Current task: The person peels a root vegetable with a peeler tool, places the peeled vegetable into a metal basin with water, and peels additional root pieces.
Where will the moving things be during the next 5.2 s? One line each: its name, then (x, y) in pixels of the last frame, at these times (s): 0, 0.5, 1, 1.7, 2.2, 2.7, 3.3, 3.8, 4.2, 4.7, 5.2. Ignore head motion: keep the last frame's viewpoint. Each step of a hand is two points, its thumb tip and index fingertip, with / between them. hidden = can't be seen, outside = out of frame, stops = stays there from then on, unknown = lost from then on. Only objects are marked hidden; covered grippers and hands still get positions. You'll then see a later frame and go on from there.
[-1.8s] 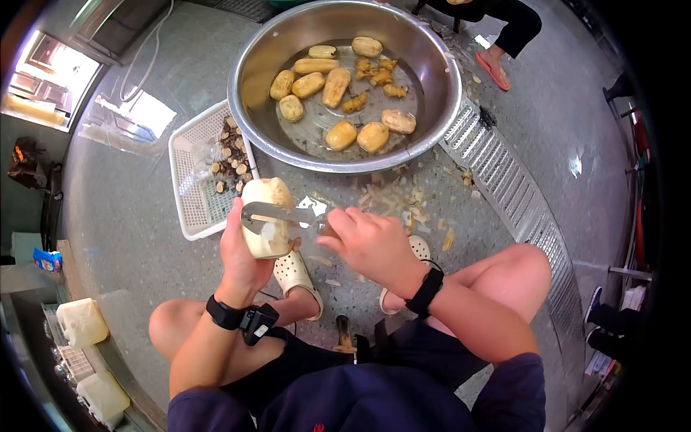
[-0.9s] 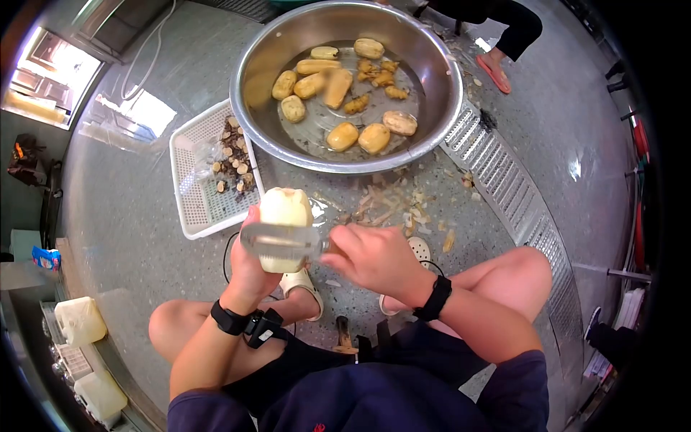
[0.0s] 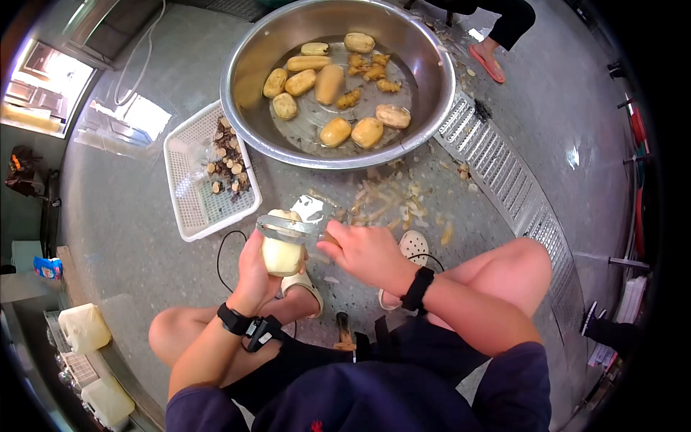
metal peeler with wooden handle: (301, 232) (299, 250) (318, 212) (317, 232) (294, 252) (307, 237) (331, 211) (291, 260) (292, 263) (306, 212) (289, 270)
pale lotus root segment: (283, 243) (285, 268) (272, 259) (296, 263) (280, 252) (289, 257) (279, 271) (278, 239) stops
left hand: (257, 225)/(287, 219) (265, 245)/(296, 245) (251, 250)/(282, 230) (317, 288)/(285, 226) (301, 277)/(275, 222) (307, 273)/(280, 225) (276, 288)/(291, 234) (246, 220)/(282, 214) (250, 218)/(290, 214) (250, 228)/(280, 216) (246, 225)/(287, 218)
right hand: (322, 248)/(340, 241) (319, 258)/(336, 255) (336, 229)/(350, 237) (334, 248)/(344, 254) (318, 270)/(337, 260) (327, 254)/(342, 252) (348, 228)/(358, 234) (315, 276)/(331, 261) (319, 278)/(336, 262) (325, 239)/(344, 235) (317, 285)/(334, 266)

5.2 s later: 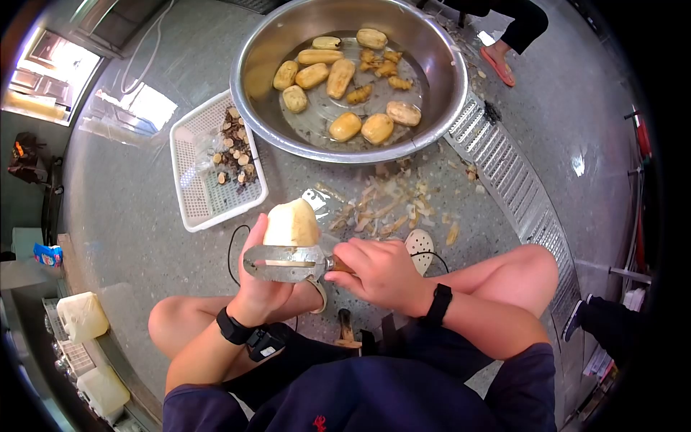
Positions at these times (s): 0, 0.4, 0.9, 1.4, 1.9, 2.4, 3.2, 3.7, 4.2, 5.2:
metal peeler with wooden handle: (298, 264) (303, 249) (311, 235) (338, 198) (294, 262) (295, 253) (328, 200) (292, 266) (294, 249) (297, 264)
pale lotus root segment: (292, 235) (295, 241) (295, 247) (280, 252) (276, 229) (283, 234) (279, 248) (282, 228) (284, 224) (292, 245)
left hand: (255, 215)/(298, 209) (263, 213)/(307, 215) (269, 224)/(307, 224) (245, 223)/(294, 223) (243, 206)/(287, 197) (252, 208)/(296, 212) (252, 211)/(300, 212) (246, 209)/(287, 207) (242, 208)/(277, 203) (258, 208)/(298, 201)
right hand: (327, 280)/(345, 260) (328, 262)/(349, 249) (334, 248)/(353, 241) (352, 219)/(363, 220) (323, 278)/(342, 259) (325, 265)/(347, 250) (346, 211)/(362, 214) (322, 277)/(341, 259) (326, 261)/(348, 245) (330, 277)/(347, 256)

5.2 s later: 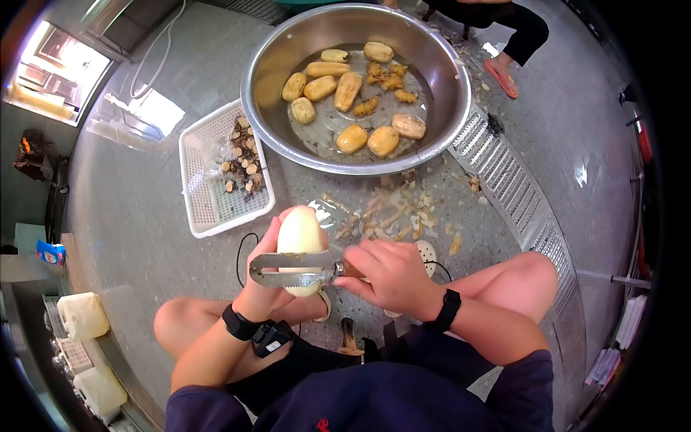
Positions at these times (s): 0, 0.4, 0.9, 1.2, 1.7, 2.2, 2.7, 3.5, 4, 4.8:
metal peeler with wooden handle: (306, 269) (311, 259) (348, 212) (339, 213) (303, 270) (308, 240) (355, 183) (358, 181) (353, 197) (327, 241)
pale lotus root segment: (300, 251) (305, 266) (314, 264) (291, 247) (302, 236) (302, 237) (308, 255) (316, 263) (310, 226) (315, 228)
left hand: (269, 215)/(307, 209) (277, 233)/(312, 230) (293, 233)/(316, 232) (265, 213)/(306, 222) (273, 207)/(320, 212) (270, 211)/(315, 216) (283, 219)/(331, 226) (290, 226)/(328, 228) (302, 228)/(290, 201) (337, 254)/(326, 227)
right hand: (337, 282)/(353, 262) (348, 271)/(365, 257) (356, 226)/(365, 233) (354, 232)/(356, 244) (331, 283)/(350, 267) (335, 258)/(355, 247) (370, 203)/(385, 205) (374, 208)/(390, 213) (355, 230)/(345, 230) (352, 259)/(367, 244)

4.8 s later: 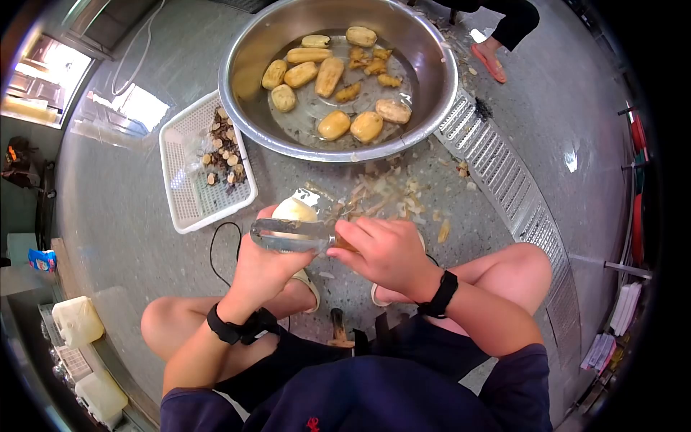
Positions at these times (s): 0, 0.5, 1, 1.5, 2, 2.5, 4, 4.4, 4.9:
metal peeler with wooden handle: (306, 235) (305, 215) (297, 224) (330, 187) (340, 199) (344, 187) (392, 103) (410, 72) (412, 85)
pale lotus root segment: (293, 221) (287, 229) (280, 223) (268, 228) (255, 205) (255, 192) outside stops
left hand: (316, 249)/(304, 220) (308, 246)/(281, 220) (303, 243)/(278, 204) (283, 243)/(291, 205) (233, 184)/(296, 186) (240, 173)/(269, 166) outside/(302, 6) (317, 121)/(311, 121) (315, 85)/(307, 85)
right hand: (333, 253)/(349, 237) (326, 231)/(341, 230) (326, 237)/(343, 228) (351, 198)/(360, 219) (355, 206)/(356, 235) (361, 191)/(360, 226) (410, 107)/(417, 134) (430, 83)/(434, 108) (433, 93)/(443, 117)

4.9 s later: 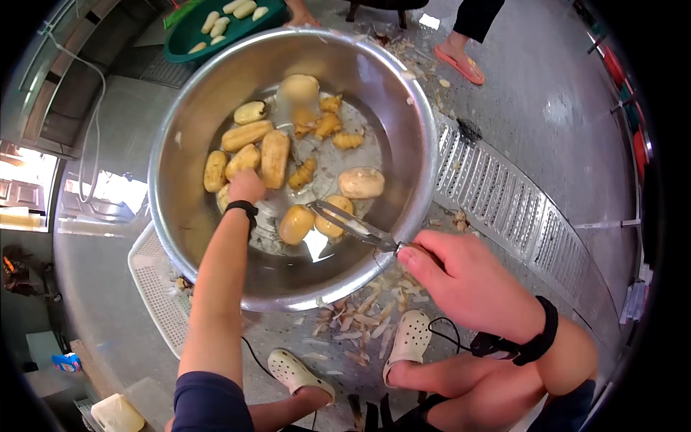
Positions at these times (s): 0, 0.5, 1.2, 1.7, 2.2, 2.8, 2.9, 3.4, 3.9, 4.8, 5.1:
metal peeler with wooden handle: (367, 233) (395, 203) (324, 298) outside outside outside outside outside outside (269, 417) (258, 429)
yellow ginger piece: (302, 174) (321, 178) (251, 301) outside (228, 431) (221, 418) (221, 418) (220, 416) (221, 429) outside outside
left hand: (260, 178)/(252, 178) (313, 184)/(314, 173) (222, 274)/(260, 259) outside/(241, 428) (181, 405)/(231, 403) (177, 405)/(215, 382) (182, 407)/(218, 385) (185, 405)/(213, 382) (186, 417)/(208, 392) (186, 425)/(211, 398) outside/(218, 407)
right hand: (404, 252)/(425, 273) (423, 222)/(436, 243) (368, 333)/(387, 318) outside outside outside outside outside outside outside/(302, 422) outside

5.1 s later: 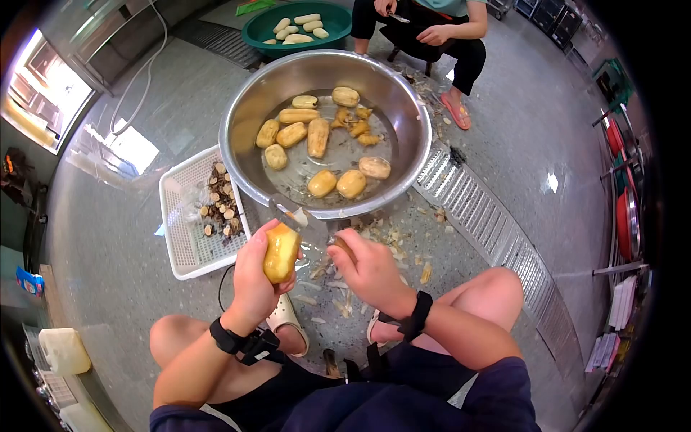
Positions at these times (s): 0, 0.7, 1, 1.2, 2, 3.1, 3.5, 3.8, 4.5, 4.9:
metal peeler with wooden handle: (313, 231) (338, 206) (325, 221) (301, 245) (302, 257) (299, 251) (296, 255) (305, 245) (340, 208) (331, 215)
left hand: (254, 229)/(280, 220) (255, 236)/(279, 222) (252, 227)/(281, 218) (248, 225)/(284, 225) (256, 227)/(280, 238) (261, 230)/(286, 238) (264, 229)/(287, 239) (266, 230)/(290, 243) (269, 231)/(291, 245) (293, 247)/(299, 239)
right hand: (330, 251)/(337, 245) (347, 230)/(353, 232) (338, 243)/(342, 239) (332, 261)/(332, 253) (325, 275)/(323, 278) (319, 272)/(326, 265) (329, 262)/(333, 258) (332, 257)/(337, 253) (349, 233)/(355, 240) (343, 242)/(351, 242)

